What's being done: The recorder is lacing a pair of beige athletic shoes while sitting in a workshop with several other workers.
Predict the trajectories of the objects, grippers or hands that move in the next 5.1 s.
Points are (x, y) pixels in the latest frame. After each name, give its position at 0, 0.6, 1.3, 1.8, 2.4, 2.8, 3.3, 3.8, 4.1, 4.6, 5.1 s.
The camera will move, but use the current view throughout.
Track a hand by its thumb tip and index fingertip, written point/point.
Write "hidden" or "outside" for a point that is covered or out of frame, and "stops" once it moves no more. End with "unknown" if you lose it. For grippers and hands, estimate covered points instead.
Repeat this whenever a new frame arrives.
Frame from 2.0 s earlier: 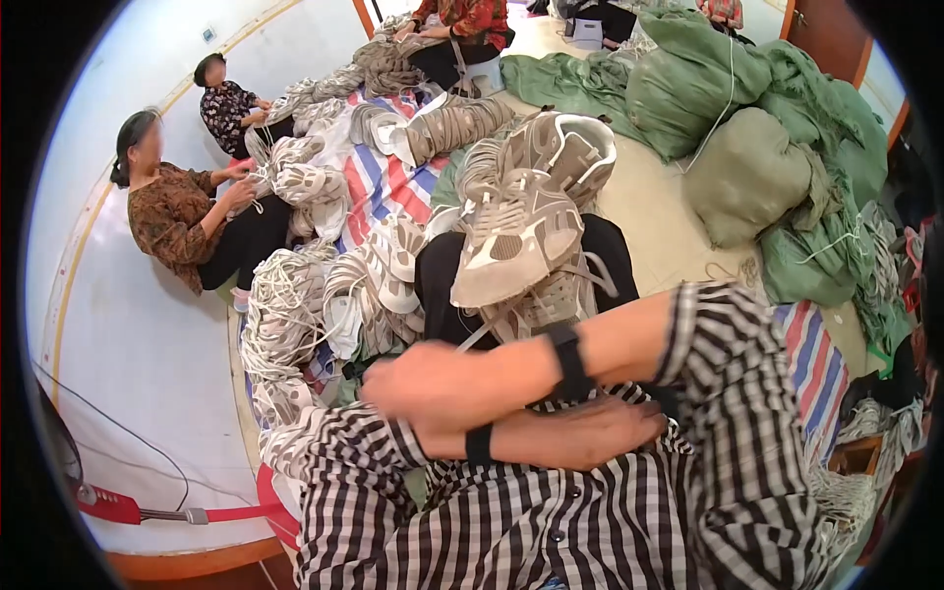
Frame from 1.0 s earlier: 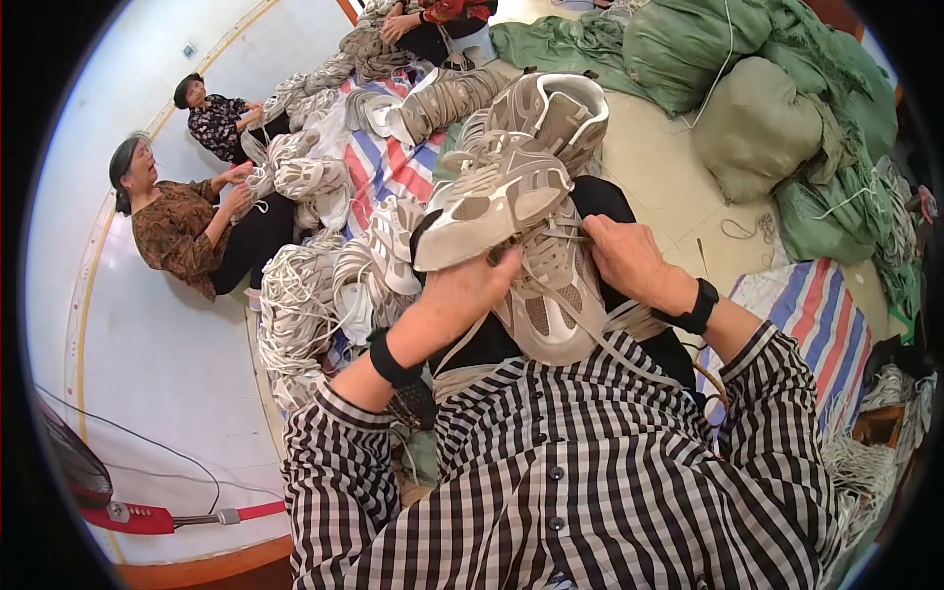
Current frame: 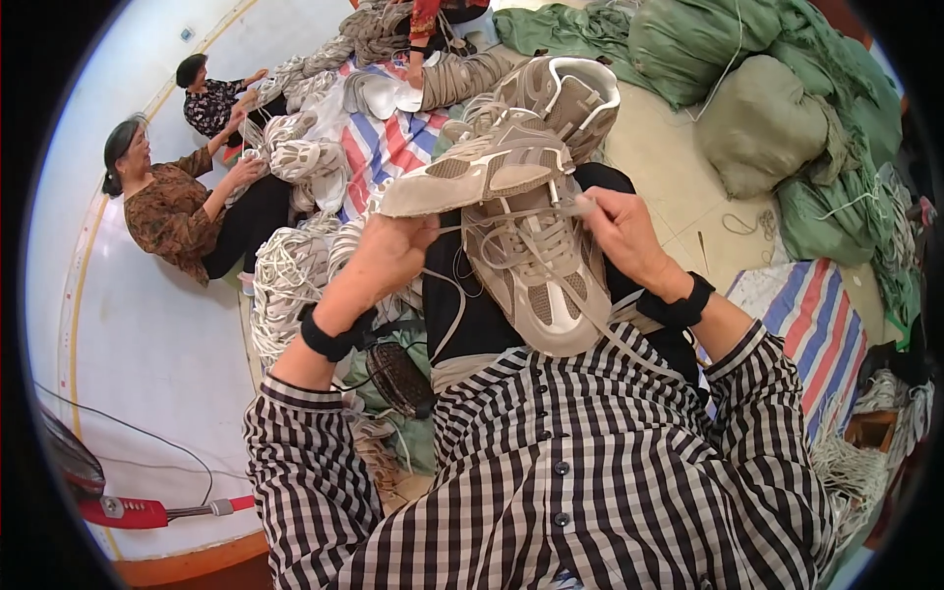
beige athletic shoe upper: (481, 171) (495, 187) (495, 191) (488, 179) (491, 183) (491, 185) (452, 133) (453, 154) (469, 166) (427, 157) (436, 144)
flat beige shoelace: (534, 224) (531, 235) (535, 239) (543, 220) (548, 213) (547, 217) (516, 220) stops
left hand: (429, 225)/(438, 211) (365, 264)/(367, 260) (489, 258)/(488, 251) (480, 211)/(482, 192) (513, 217)/(512, 194) (503, 229)/(500, 209) (370, 136)/(381, 146) (409, 190)/(403, 184) (469, 189)/(459, 173) (499, 191)/(500, 185) (475, 204)/(472, 191)
right hand: (584, 201)/(579, 209) (573, 216)/(581, 218) (573, 207)/(575, 215) (635, 159)/(630, 153) (708, 81)/(706, 79) (660, 164)/(656, 162) (536, 164)/(535, 164) (549, 155)/(567, 148) (560, 151)/(552, 124) (496, 147)/(500, 141) (543, 159)/(534, 128)

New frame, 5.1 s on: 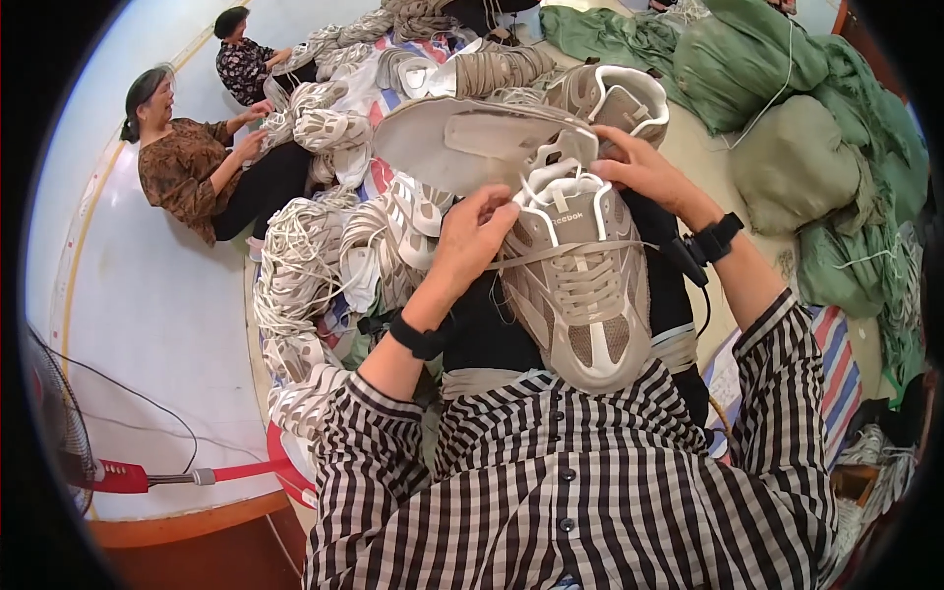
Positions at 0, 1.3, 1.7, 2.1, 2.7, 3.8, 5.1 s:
flat beige shoelace: (581, 261) (575, 246) (576, 248) (575, 235) (586, 237) (576, 241) (580, 249)
left hand: (513, 209)/(510, 193) (422, 280)/(416, 270) (390, 294)/(390, 275) (336, 276)/(332, 278) (328, 270)/(325, 270) (327, 316)/(325, 321) (535, 243)/(537, 236)
right hand: (590, 172)/(583, 136) (704, 197)/(700, 188) (783, 224)/(781, 223) (814, 197)/(804, 210) (823, 75)/(820, 74) (618, 222)/(621, 220) (614, 225)/(622, 222)

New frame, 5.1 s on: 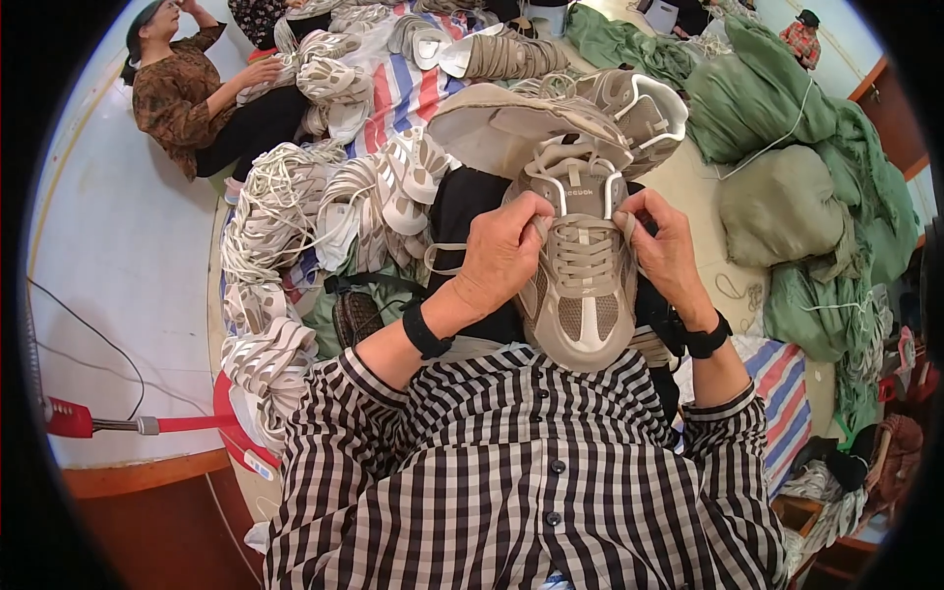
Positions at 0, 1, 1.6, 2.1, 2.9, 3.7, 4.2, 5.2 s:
beige athletic shoe upper: (581, 263) (607, 264) (597, 270) (594, 277) (592, 292) (616, 239) (616, 239) (590, 272)
beige athletic shoe upper: (524, 121) (541, 129) (532, 128) (530, 131) (543, 142) (543, 142) (543, 142) (548, 166)
flat beige shoelace: (581, 236) (590, 246) (578, 250) (578, 256) (597, 267) (562, 238) (615, 245) (583, 250)
left hand: (541, 221)/(544, 214) (552, 208)/(573, 183) (542, 235)/(555, 217) (549, 229)/(543, 222) (600, 254)/(607, 243) (609, 379)/(641, 345) (786, 397)/(782, 392) (547, 223)/(546, 219)
right hand: (619, 219)/(627, 219) (635, 197)/(627, 181) (621, 225)/(605, 211) (609, 224)/(611, 214) (580, 194)/(571, 198) (328, 368)/(347, 351) (674, 275)/(662, 255) (621, 282)/(621, 268)

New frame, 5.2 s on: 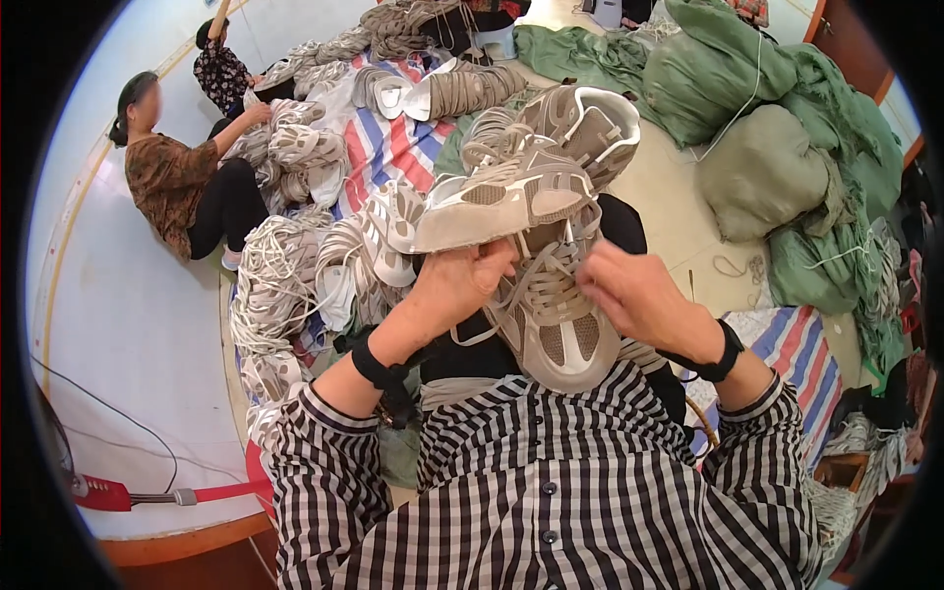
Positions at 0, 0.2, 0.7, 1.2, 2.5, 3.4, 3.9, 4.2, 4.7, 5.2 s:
beige athletic shoe upper: (558, 295) (561, 294) (551, 294) (550, 293) (551, 296) (555, 290) (556, 291) (555, 288) (540, 282) (548, 283)
beige athletic shoe upper: (504, 201) (505, 206) (484, 175) (480, 177) (498, 193) (497, 192) (501, 194) (498, 196) (468, 146) (481, 174)
flat beige shoelace: (550, 274) (561, 276) (542, 266) (545, 254) (541, 252) (553, 246) (557, 241) (556, 240) (531, 245) (541, 244)
left hand: (511, 257)/(511, 253) (525, 268)/(516, 254) (513, 222)/(515, 222) (490, 231)/(484, 239) (446, 281)/(451, 256) (506, 242)/(509, 240) (512, 246)/(520, 237) (514, 242)/(517, 228) (417, 144)/(425, 134) (459, 249)/(456, 233)
right hand: (594, 296)/(590, 283) (596, 354)/(590, 345) (586, 216)/(571, 205) (614, 202)/(610, 195) (585, 247)/(594, 242) (603, 183)/(602, 178) (694, 155)/(688, 148) (690, 153)/(686, 151) (591, 232)/(589, 216) (601, 230)/(603, 224)

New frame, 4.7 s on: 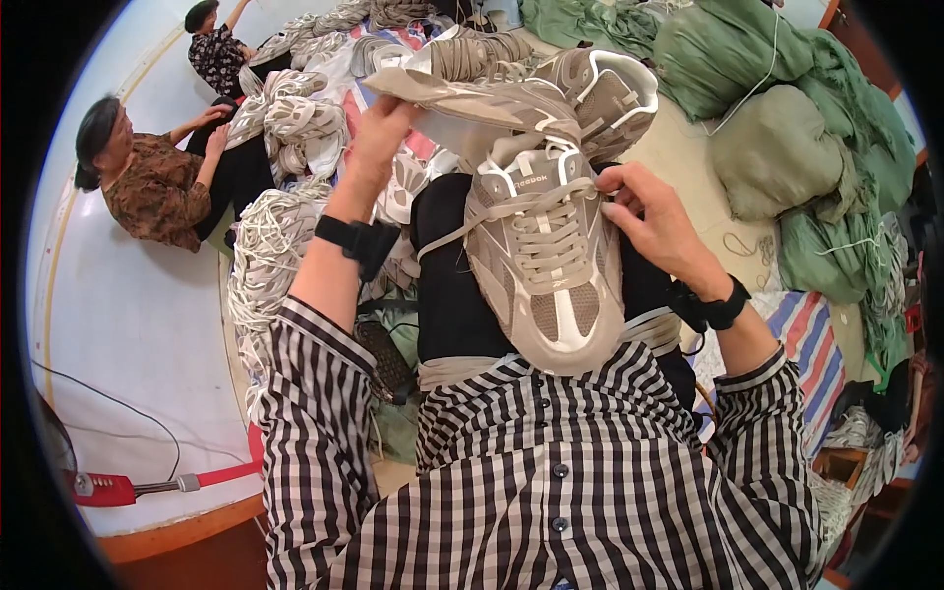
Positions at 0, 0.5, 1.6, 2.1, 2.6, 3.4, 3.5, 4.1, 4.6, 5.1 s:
beige athletic shoe upper: (550, 254) (558, 255) (559, 258) (558, 256) (555, 254) (556, 258) (557, 258) (568, 254) stops
beige athletic shoe upper: (475, 106) (488, 137) stops
left hand: (418, 105)/(428, 94) (464, 217)/(461, 200) (368, 235)/(368, 220) (354, 227)/(354, 214) (313, 263)/(312, 265) (488, 193)/(498, 191) (490, 195)/(500, 193) (497, 199)/(504, 198) (497, 203)/(510, 189) (502, 203)/(520, 181)
right hand: (608, 202)/(607, 185) (619, 201)/(621, 195) (740, 165)/(739, 164) (752, 174)/(751, 176) (758, 205)/(749, 194) (601, 178)/(594, 164) (602, 177)/(596, 165) (593, 179)/(593, 169) stops

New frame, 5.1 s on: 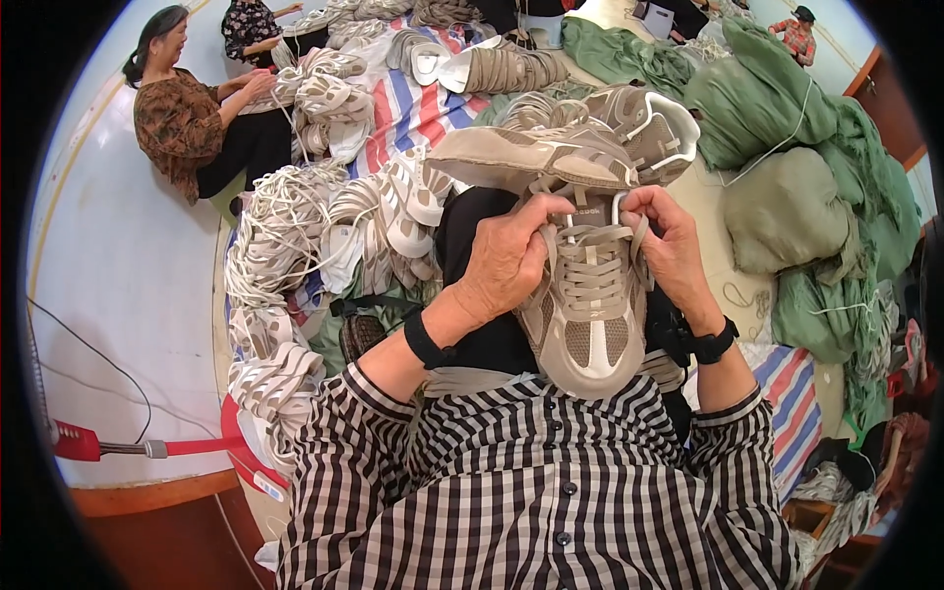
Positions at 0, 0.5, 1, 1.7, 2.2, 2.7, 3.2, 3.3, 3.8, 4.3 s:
beige athletic shoe upper: (590, 288) (589, 288) (585, 286) (582, 290) (582, 287) (579, 297) (574, 278) (596, 330) (606, 305) (590, 291)
flat beige shoelace: (590, 249) (594, 254) (593, 253) (589, 259) (588, 258) (584, 276) (560, 258) (542, 298) (616, 283) (597, 255)
left hand: (541, 225)/(563, 207) (556, 230)/(586, 209) (563, 217)/(575, 193) (546, 249)/(553, 230) (558, 220)/(551, 224) (563, 238)/(555, 239) (593, 327)/(603, 316) (604, 327)/(618, 316) (684, 518)/(665, 509) (540, 263)/(539, 234)
right hand: (625, 216)/(625, 209) (621, 219)/(622, 208) (631, 205)/(621, 197) (642, 234)/(623, 216) (620, 215)/(626, 210) (594, 235)/(592, 225) (571, 241)/(572, 225) (526, 283)/(512, 263) (645, 251)/(640, 235) (648, 264)/(646, 235)

